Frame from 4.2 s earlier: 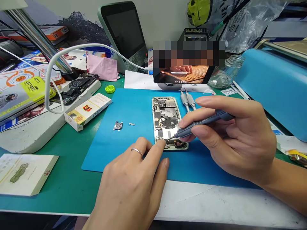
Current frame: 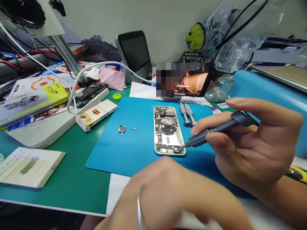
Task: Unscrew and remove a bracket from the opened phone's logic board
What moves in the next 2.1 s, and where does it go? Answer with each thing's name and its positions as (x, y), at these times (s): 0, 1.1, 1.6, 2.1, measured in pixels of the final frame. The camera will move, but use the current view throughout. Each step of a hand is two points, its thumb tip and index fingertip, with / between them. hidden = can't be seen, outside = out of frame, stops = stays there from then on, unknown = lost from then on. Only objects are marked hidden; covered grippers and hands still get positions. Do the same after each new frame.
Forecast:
dark gray precision screwdriver: (218, 131) (228, 146) (239, 154) (235, 132)
left hand: (171, 174)/(193, 162) (173, 151)/(184, 136) (161, 146)/(170, 139) (167, 146)/(175, 141)

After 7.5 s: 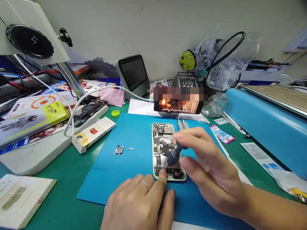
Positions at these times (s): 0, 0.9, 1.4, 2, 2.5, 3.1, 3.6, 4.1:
dark gray precision screwdriver: (177, 152) (172, 156) (172, 154) (175, 155) (182, 154) (192, 169) (193, 167) (201, 169)
left hand: (160, 185)/(166, 175) (161, 186)/(166, 174) (162, 185)/(166, 176) (149, 175)/(155, 178) (149, 173)/(155, 161) (151, 175)/(161, 172) (151, 175)/(159, 179) (152, 177)/(161, 180)
right hand: (182, 158)/(173, 138) (181, 158)/(167, 143) (177, 160)/(171, 137) (175, 163)/(176, 139) (178, 162)/(186, 137) (183, 177)/(199, 155) (181, 175)/(197, 150) (189, 178)/(204, 152)

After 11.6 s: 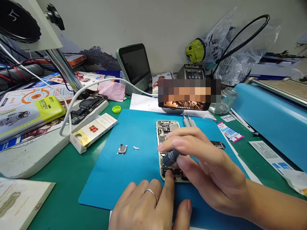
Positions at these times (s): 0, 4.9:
dark gray precision screwdriver: (172, 157) (212, 206)
right hand: (182, 160)/(167, 150) (199, 184)/(186, 192)

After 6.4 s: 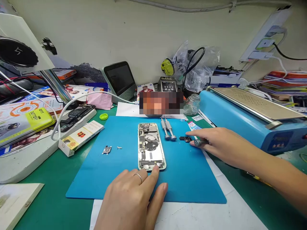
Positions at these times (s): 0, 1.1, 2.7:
dark gray precision screwdriver: (198, 142) (178, 162) (176, 165)
small black phone speaker module: (186, 139) (158, 159) (160, 164)
left hand: (160, 181)/(159, 169) (145, 170)/(150, 155) unknown
right hand: (193, 140)/(183, 135) (166, 159)/(159, 160) (164, 164)/(156, 164)

